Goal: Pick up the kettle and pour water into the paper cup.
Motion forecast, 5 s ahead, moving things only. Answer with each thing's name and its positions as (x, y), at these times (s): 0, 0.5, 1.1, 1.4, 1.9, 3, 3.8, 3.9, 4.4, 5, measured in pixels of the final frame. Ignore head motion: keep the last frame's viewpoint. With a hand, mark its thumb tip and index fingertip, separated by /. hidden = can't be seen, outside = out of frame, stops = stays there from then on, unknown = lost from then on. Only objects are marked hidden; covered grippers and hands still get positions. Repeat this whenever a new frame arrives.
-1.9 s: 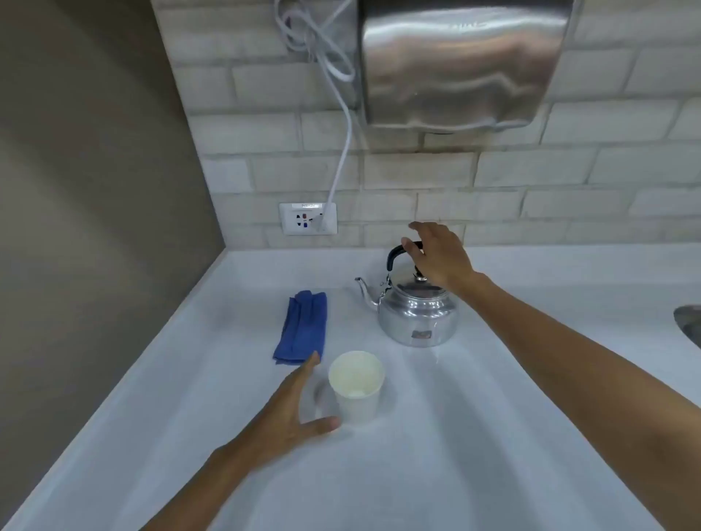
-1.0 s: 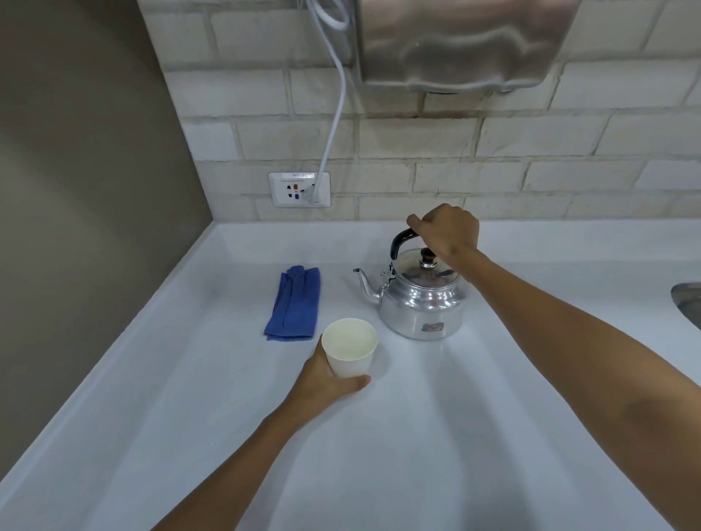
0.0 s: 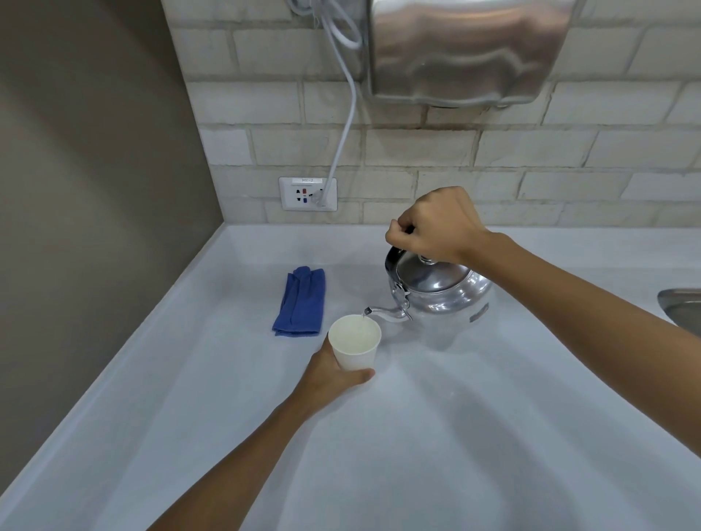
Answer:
silver kettle with black handle: (440, 293) (439, 288) (440, 283) (441, 281) (439, 279) (448, 267) (451, 267) (450, 267) (435, 298) (413, 289)

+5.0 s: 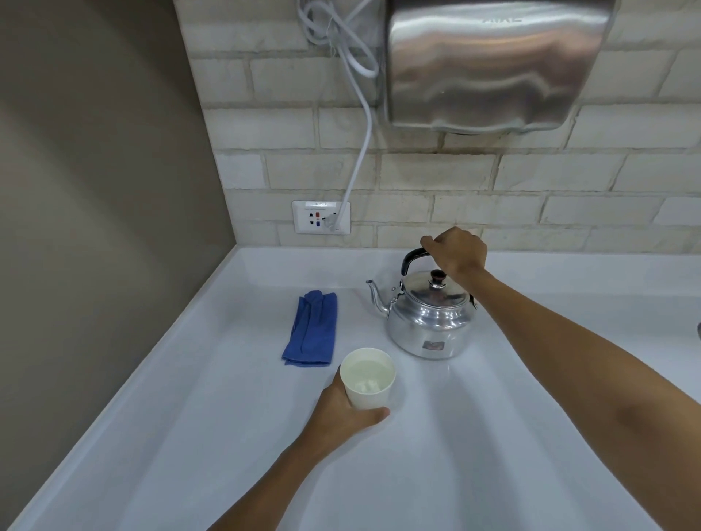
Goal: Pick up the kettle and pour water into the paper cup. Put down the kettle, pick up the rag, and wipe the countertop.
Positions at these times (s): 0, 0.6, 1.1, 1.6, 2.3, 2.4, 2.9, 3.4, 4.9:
folded blue rag: (312, 328) (312, 328) (317, 327) (337, 354) (278, 381) (280, 391) (259, 454) (257, 481) (436, 423)
left hand: (388, 412)/(362, 369) (379, 422)/(366, 360) (324, 311)/(315, 291) (356, 368)/(365, 336) (285, 371)/(284, 343) (296, 388)/(289, 359) (279, 443)/(269, 407) (279, 476)/(268, 434) (280, 432)/(264, 396)
right hand: (430, 242)/(447, 257) (437, 265)/(459, 251) unknown

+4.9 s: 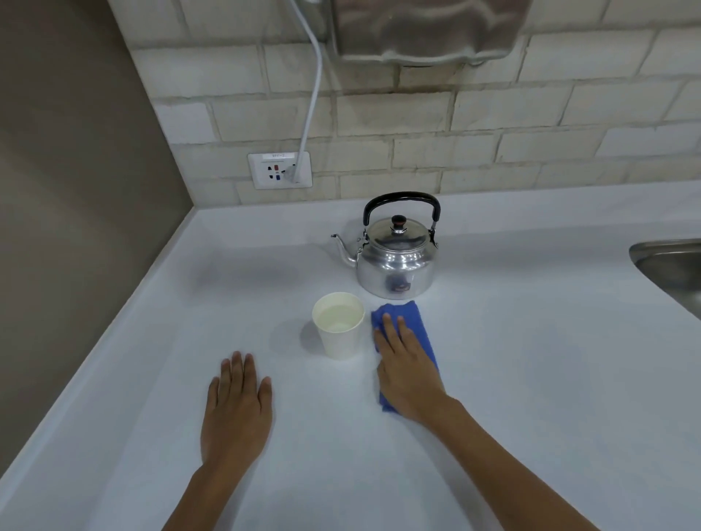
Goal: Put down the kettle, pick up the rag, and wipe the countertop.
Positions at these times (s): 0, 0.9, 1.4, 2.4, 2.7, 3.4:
folded blue rag: (405, 354) (458, 345) (342, 454) (286, 358) (271, 385) (269, 320)
left hand: (261, 379)/(241, 350) (262, 379)/(243, 351) (262, 378)/(242, 351) (307, 338)/(296, 313) (293, 374)/(289, 342) (283, 307)/(287, 285)
right hand: (380, 368)/(384, 336) (437, 348)/(439, 322) (298, 494)/(309, 432) (387, 351)/(391, 320) stops

